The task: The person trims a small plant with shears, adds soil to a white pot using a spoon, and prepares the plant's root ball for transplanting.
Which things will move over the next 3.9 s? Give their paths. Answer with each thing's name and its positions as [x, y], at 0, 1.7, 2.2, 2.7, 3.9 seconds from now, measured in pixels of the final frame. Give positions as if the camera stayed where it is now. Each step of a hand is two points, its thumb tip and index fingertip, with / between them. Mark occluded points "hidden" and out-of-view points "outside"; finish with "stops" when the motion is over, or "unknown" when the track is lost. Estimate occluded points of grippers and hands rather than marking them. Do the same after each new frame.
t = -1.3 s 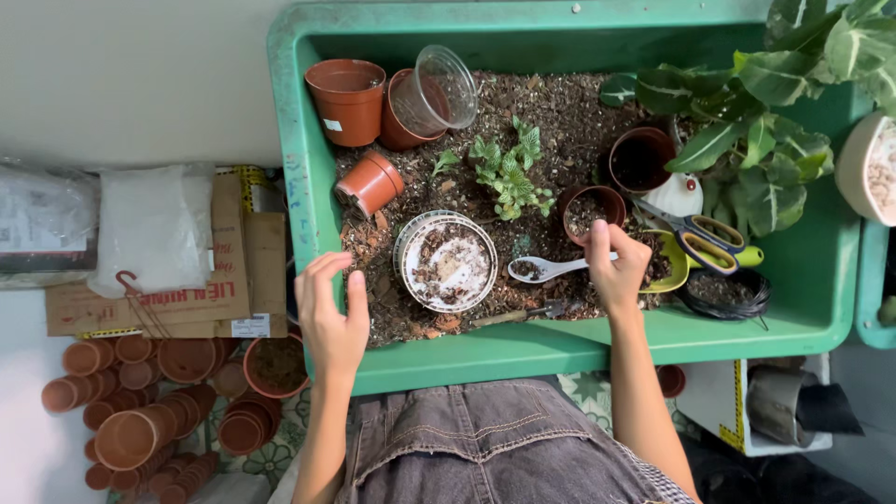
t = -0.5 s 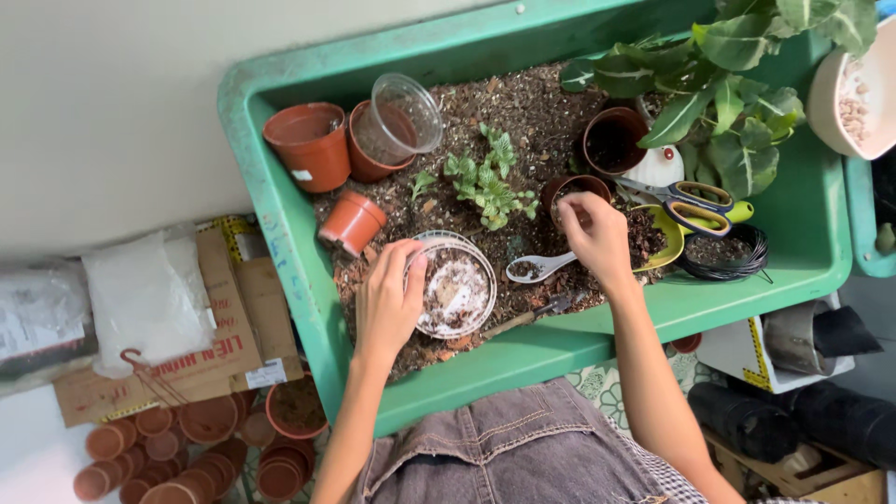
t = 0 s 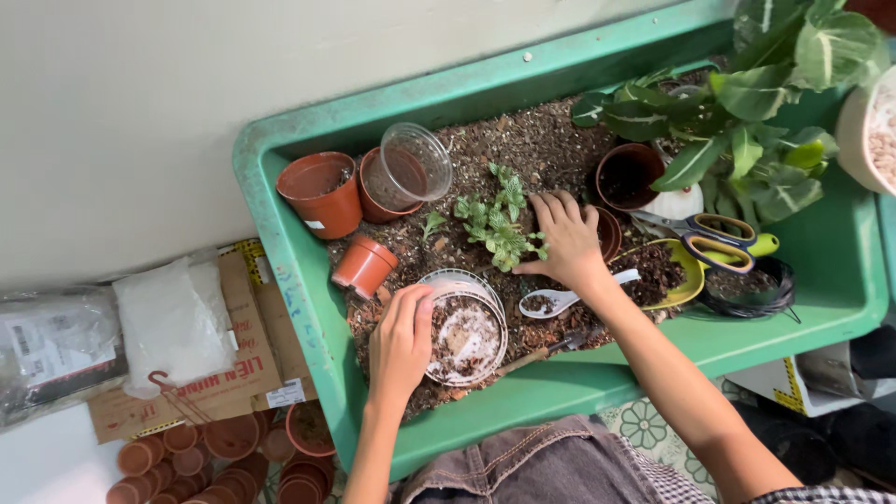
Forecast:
small plant with veined leaves and root ball: [500, 224] [486, 217] [486, 261] [467, 293] [420, 359]
left hand: [424, 300]/[427, 291] [376, 236]/[350, 218] [432, 257]/[394, 228] unknown
right hand: [517, 274]/[537, 194] [484, 270]/[513, 200] [468, 334]/[474, 245] [454, 382]/[456, 283] [450, 334]/[421, 286]

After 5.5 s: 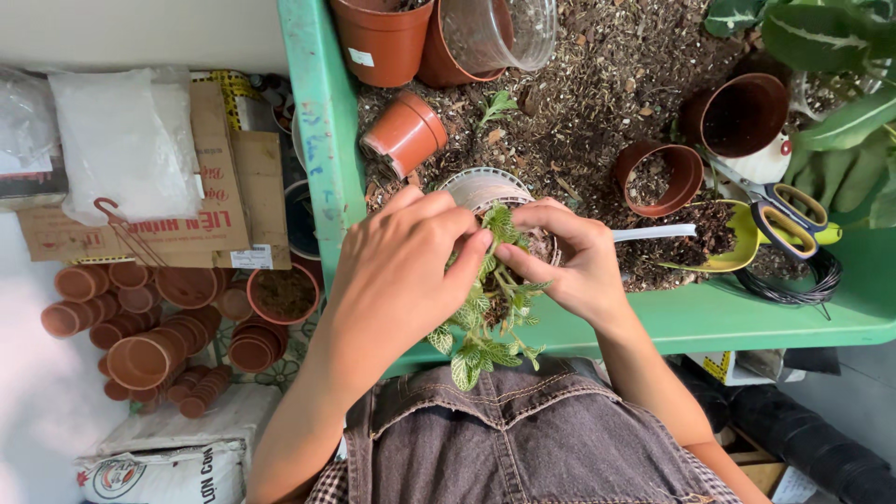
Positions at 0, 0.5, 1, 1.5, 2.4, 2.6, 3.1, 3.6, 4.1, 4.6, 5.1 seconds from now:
small plant with veined leaves and root ball: [486, 297] [477, 297] [470, 299] [476, 297] [478, 296] [478, 296] [478, 295] [480, 296] [477, 295] [478, 292] [463, 287]
left hand: [482, 235]/[461, 240] [481, 244]/[477, 225] [488, 252]/[493, 229] [499, 249]/[493, 231] [499, 246]/[490, 233] [499, 245]/[489, 232] [497, 243]/[486, 230] [498, 253]/[492, 233] [496, 246]/[486, 233] [495, 244]/[485, 230] [450, 209]/[449, 198]
right hand: [502, 258]/[508, 226] [503, 251]/[518, 228] [521, 251]/[522, 240] [513, 257]/[519, 240] [516, 268]/[523, 244] [510, 296]/[538, 237] [529, 262]/[526, 239] [535, 228]/[532, 213] [544, 261]/[545, 248] [597, 246]/[590, 230] [768, 214]/[774, 189]

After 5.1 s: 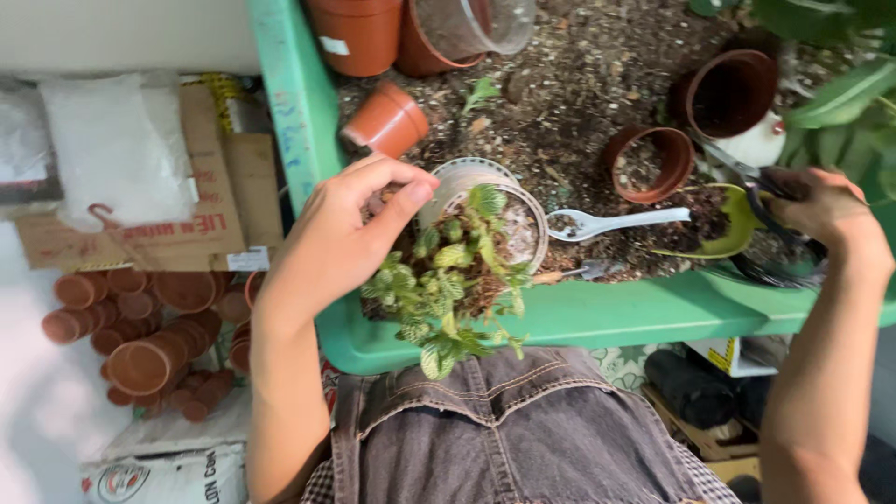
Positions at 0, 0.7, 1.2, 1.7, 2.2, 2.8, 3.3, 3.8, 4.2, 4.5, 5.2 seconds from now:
small plant with veined leaves and root ball: [448, 280] [463, 278] [463, 282] [459, 276] [462, 275] [453, 276] [449, 278] [469, 284] [462, 287] stops
scissors with blue and yellow handles: [767, 190] [758, 280] [642, 278] [632, 256] [627, 253] [652, 271] [675, 232] [646, 252] [631, 276] [635, 282] [642, 235]
left hand: [431, 201]/[432, 191] [458, 267]/[473, 252] [465, 260]/[486, 200] [464, 223]/[482, 191] [460, 224]/[483, 191] [442, 222]/[455, 214] [436, 204]/[413, 225] [494, 302]/[474, 297] [469, 249]/[445, 252] [461, 255]/[448, 246] [454, 242]/[455, 237]
right hand: [764, 200]/[770, 174] [752, 293]/[770, 257] [648, 296]/[676, 261] [635, 280]/[668, 245] [636, 278]/[665, 241] [661, 289]/[689, 253] [686, 258]/[710, 221] [662, 272]/[689, 230] [647, 295]/[665, 255] [654, 297]/[676, 260] [663, 259]/[684, 215]

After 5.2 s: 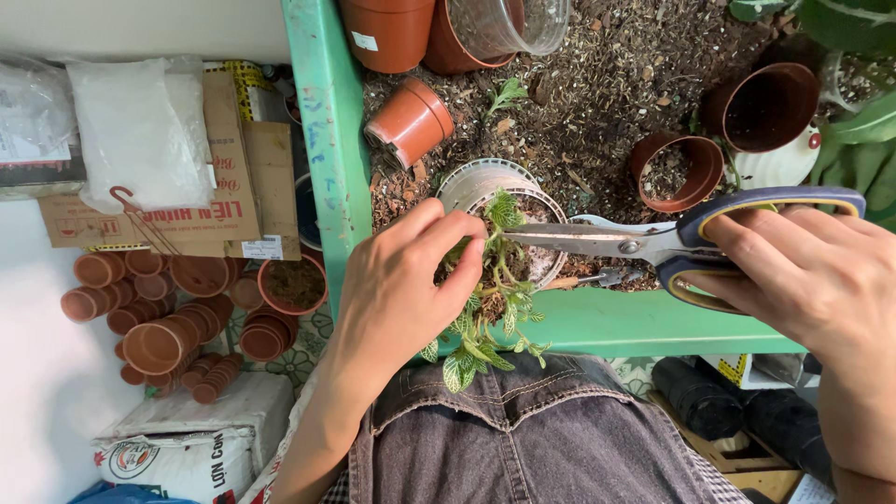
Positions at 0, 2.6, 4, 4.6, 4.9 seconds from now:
small plant with veined leaves and root ball: [483, 294] [409, 150] [500, 302] [509, 294] [499, 291]
scissors with blue and yellow handles: [672, 245] [663, 180] [639, 214] [631, 219] [630, 217]
left hand: [476, 243]/[477, 238] [373, 96]/[370, 95] [461, 345]/[486, 312] [470, 295]/[470, 300] [486, 263]/[482, 260]
right hand: [691, 271]/[718, 227] [644, 210]/[672, 195] [617, 232]/[663, 222] [610, 237]/[653, 224] [610, 235]/[652, 223]

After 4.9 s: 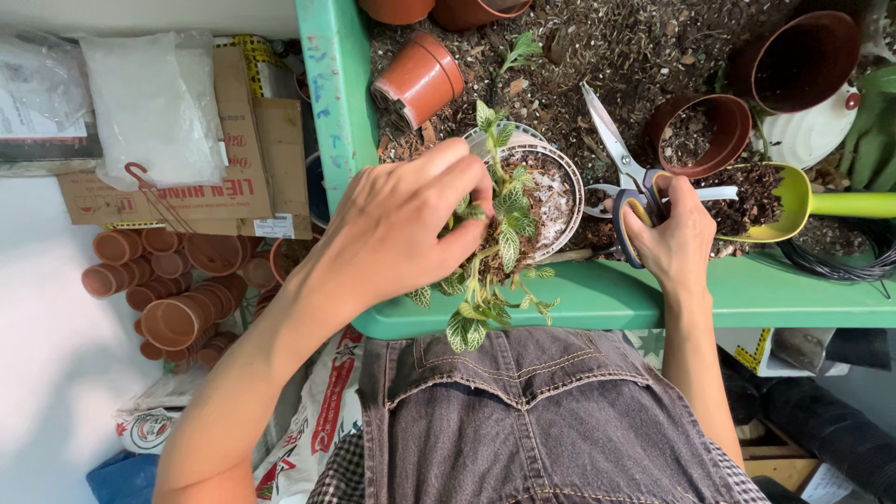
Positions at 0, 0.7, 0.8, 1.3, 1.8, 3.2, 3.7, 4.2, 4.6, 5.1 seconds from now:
small plant with veined leaves and root ball: [487, 238] [479, 235] [481, 235] [478, 234] [475, 233] [409, 106] [420, 113] [431, 120] [441, 126] [424, 185]
scissors with blue and yellow handles: [634, 182] [638, 250] [641, 241] [658, 234] [655, 236] [634, 163] [642, 175] [621, 190] [635, 190] [633, 177]
left hand: [473, 208]/[469, 204] [446, 235]/[461, 231] [443, 232]/[456, 236] [444, 216]/[460, 218] [446, 224]/[465, 224] [363, 15]/[371, 52] outside/[420, 9] outside/[436, 0] [422, 25]/[436, 45] [475, 215]/[475, 219]
right hand: [613, 201]/[657, 188] [641, 276]/[674, 247] [650, 270]/[679, 240] [661, 256]/[694, 226] [659, 257]/[690, 225] [638, 194]/[666, 168] [641, 211]/[668, 184] [632, 216]/[638, 191] [641, 227]/[659, 202] [640, 206]/[659, 184]

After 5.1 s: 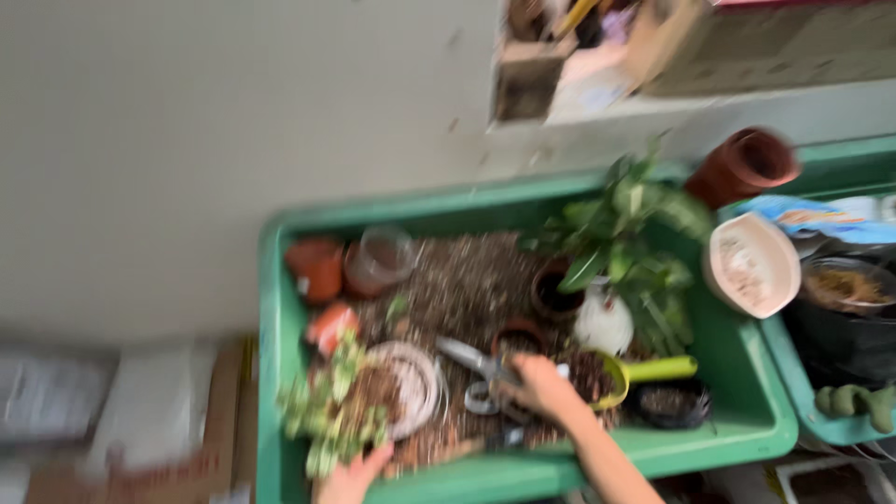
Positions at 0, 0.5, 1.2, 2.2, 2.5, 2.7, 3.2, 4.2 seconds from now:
small plant with veined leaves and root ball: [340, 406] [356, 407] [350, 379] [357, 375] [354, 379] [355, 378] [368, 390] [353, 384]
scissors with blue and yellow handles: [493, 371] [476, 379] stops
left hand: [378, 419]/[386, 428] [361, 457]/[332, 416] [357, 408]/[341, 378] [365, 405]/[353, 382] [359, 406]/[349, 383] [362, 403]/[353, 386] [363, 417]/[355, 385] [356, 415]/[355, 391]
right hand: [500, 388]/[510, 371] [484, 393]/[491, 369] [396, 418]/[413, 404] [378, 418]/[366, 406] [376, 421]/[367, 407] [375, 424]/[366, 410] [380, 430]/[365, 418] [362, 413]/[368, 400]

